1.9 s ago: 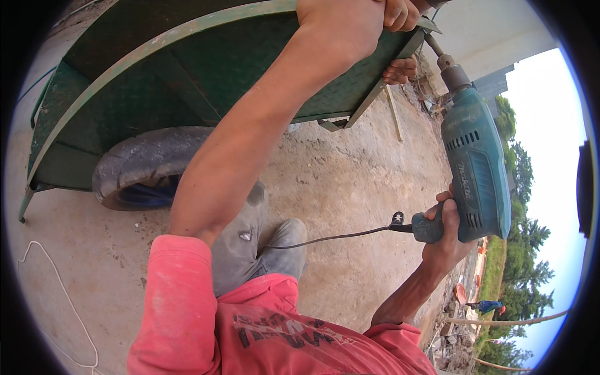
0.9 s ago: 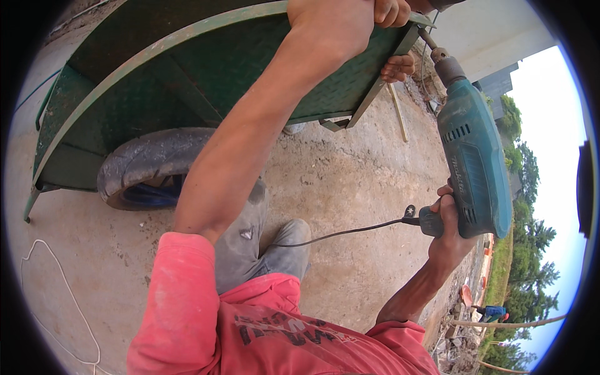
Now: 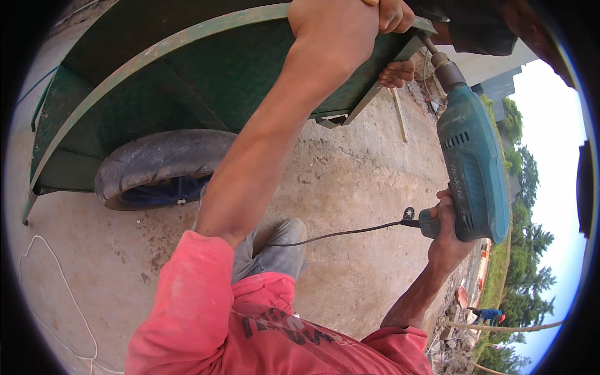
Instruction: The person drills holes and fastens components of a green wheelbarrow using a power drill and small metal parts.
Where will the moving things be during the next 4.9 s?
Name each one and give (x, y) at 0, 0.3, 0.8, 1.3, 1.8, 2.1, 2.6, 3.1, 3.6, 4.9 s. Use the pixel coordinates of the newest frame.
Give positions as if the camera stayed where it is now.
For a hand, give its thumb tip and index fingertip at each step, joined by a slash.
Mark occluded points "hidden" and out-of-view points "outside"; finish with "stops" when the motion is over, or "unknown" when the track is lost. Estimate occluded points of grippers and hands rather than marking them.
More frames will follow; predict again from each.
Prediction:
teal corded power drill: (472, 155) (464, 140) (461, 124) (461, 121) (467, 130) (469, 128) (467, 127) (467, 131) (469, 130) (464, 131)
left hand: outside/(382, 2) outside outside outside outside outside outside outside outside/(338, 2) (329, 10)/(333, 6)
right hand: (444, 201)/(456, 193) (437, 187)/(451, 179) (436, 170)/(446, 160) (443, 167)/(454, 160) (436, 195)/(455, 158) (433, 203)/(455, 151) (448, 177)/(459, 157) (449, 175)/(455, 159) (449, 178)/(454, 159) (445, 176)/(451, 154)

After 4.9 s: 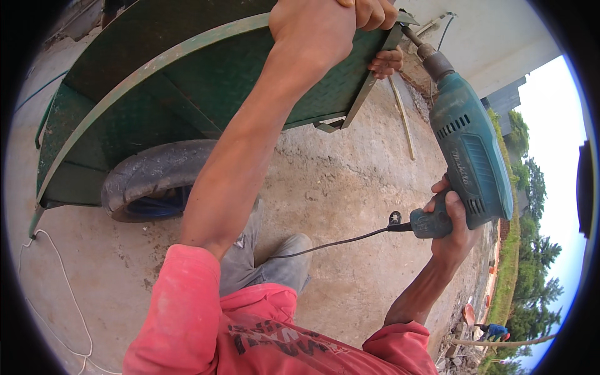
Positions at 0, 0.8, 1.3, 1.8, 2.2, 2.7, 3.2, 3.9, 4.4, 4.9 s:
teal corded power drill: (468, 144) (459, 138) (466, 130) (475, 140) (467, 140) (463, 143) (464, 139) (465, 141) (465, 139) (472, 139)
left hand: (332, 25)/(335, 21) (322, 19)/(324, 12) (326, 12)/(324, 9) (330, 10)/(332, 11) (339, 0)/(336, 9) (331, 12)/(332, 13) (326, 19)/(329, 11) (335, 16)/(337, 15) (333, 13)/(334, 13) (336, 12)/(335, 7)
right hand: (450, 191)/(456, 169) (437, 193)/(450, 181) (444, 180)/(456, 167) (453, 188)/(465, 165) (438, 207)/(454, 155) (441, 210)/(457, 167) (449, 193)/(457, 168) (457, 194)/(455, 168) (444, 186)/(457, 165) (450, 191)/(462, 175)

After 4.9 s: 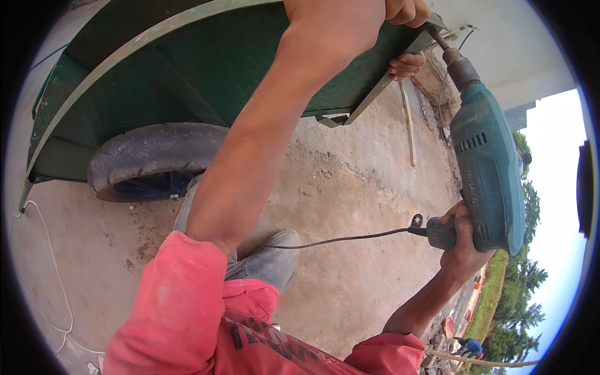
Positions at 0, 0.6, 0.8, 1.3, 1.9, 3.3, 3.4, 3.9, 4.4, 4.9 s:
teal corded power drill: (486, 159) (488, 154) (487, 157) (486, 155) (499, 169) (481, 158) (479, 157) (481, 155) stops
left hand: outside outside outside outside outside/(381, 4) (350, 6)/outside (352, 9)/(368, 2) (352, 3)/outside (354, 5)/(366, 3) (361, 3)/(366, 2)
right hand: (455, 212)/(469, 196) (458, 202)/(473, 189) (457, 205)/(468, 194) (452, 204)/(472, 193) (463, 210)/(485, 192) (458, 220)/(476, 186) (448, 199)/(469, 185) (450, 200)/(464, 186) (453, 199)/(463, 182) (457, 202)/(471, 181)

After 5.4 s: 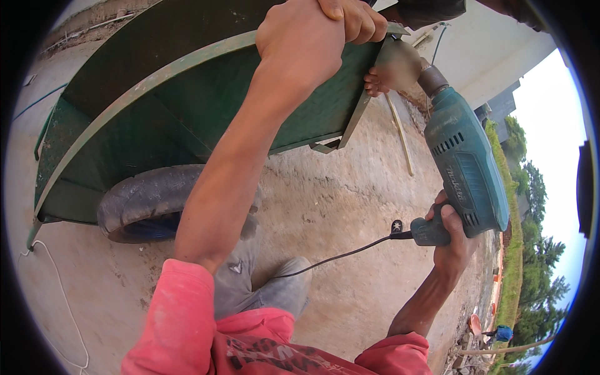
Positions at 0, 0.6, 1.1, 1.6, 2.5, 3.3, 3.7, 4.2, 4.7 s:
left hand: (322, 42)/(325, 39) (319, 51)/(314, 41) (323, 42)/(323, 38) (323, 38)/(323, 36) (325, 32)/(323, 35) (318, 39)/(320, 37) (317, 35)/(318, 28) (324, 34)/(329, 31) (340, 9)/(334, 23)

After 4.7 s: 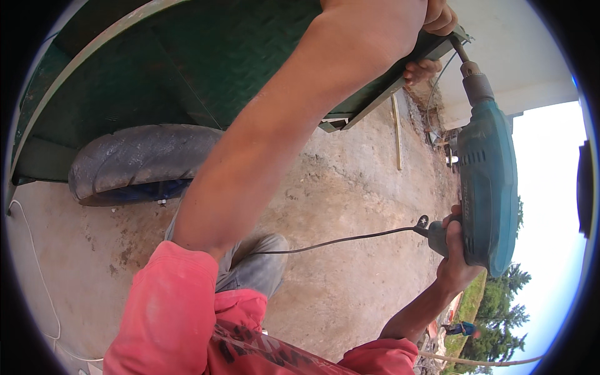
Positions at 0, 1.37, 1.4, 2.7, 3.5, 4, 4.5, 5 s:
teal corded power drill: (487, 176) (489, 171) (489, 171) (391, 231) (308, 243) (348, 239) (417, 217) (437, 215)
left hand: outside/(392, 1) outside outside (415, 15)/(420, 18) (374, 12)/(400, 15) (367, 20)/(385, 15) (387, 19)/(389, 15) (386, 19)/(392, 8)
right hand: (449, 220)/(471, 204) (454, 219)/(474, 210) (454, 219)/(474, 210) (374, 251)/(376, 245) (305, 245)/(299, 242) (333, 256)/(331, 247) (375, 260)/(398, 228) (394, 261)/(415, 235)

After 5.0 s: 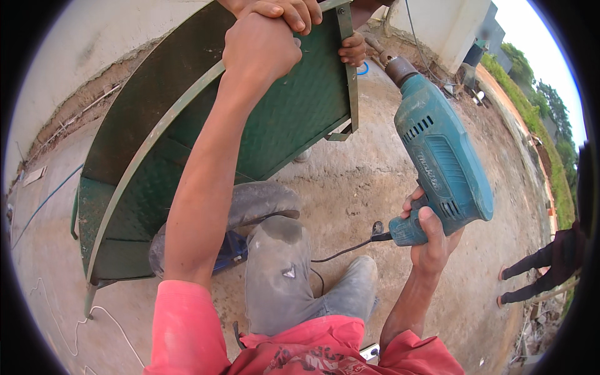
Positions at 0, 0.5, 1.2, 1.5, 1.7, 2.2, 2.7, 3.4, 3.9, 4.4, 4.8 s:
teal corded power drill: (439, 146) (430, 109) (431, 92) (437, 87) (440, 85) (440, 86) (447, 85) (447, 81) (452, 82) stops
left hand: (296, 39)/(293, 28) (292, 50)/(285, 41) (289, 48)/(275, 32) (287, 49)/(274, 39) (288, 48)/(274, 39) (292, 37)/(287, 33) stops
right hand: (422, 206)/(437, 176) (424, 165)/(420, 144) (434, 159)/(439, 128) (445, 168)/(438, 130) (448, 166)/(441, 130) (438, 135)/(453, 110) (447, 136)/(461, 115) (445, 134)/(458, 118) (450, 135)/(465, 117) (452, 133)/(463, 120) (454, 136)/(470, 116)

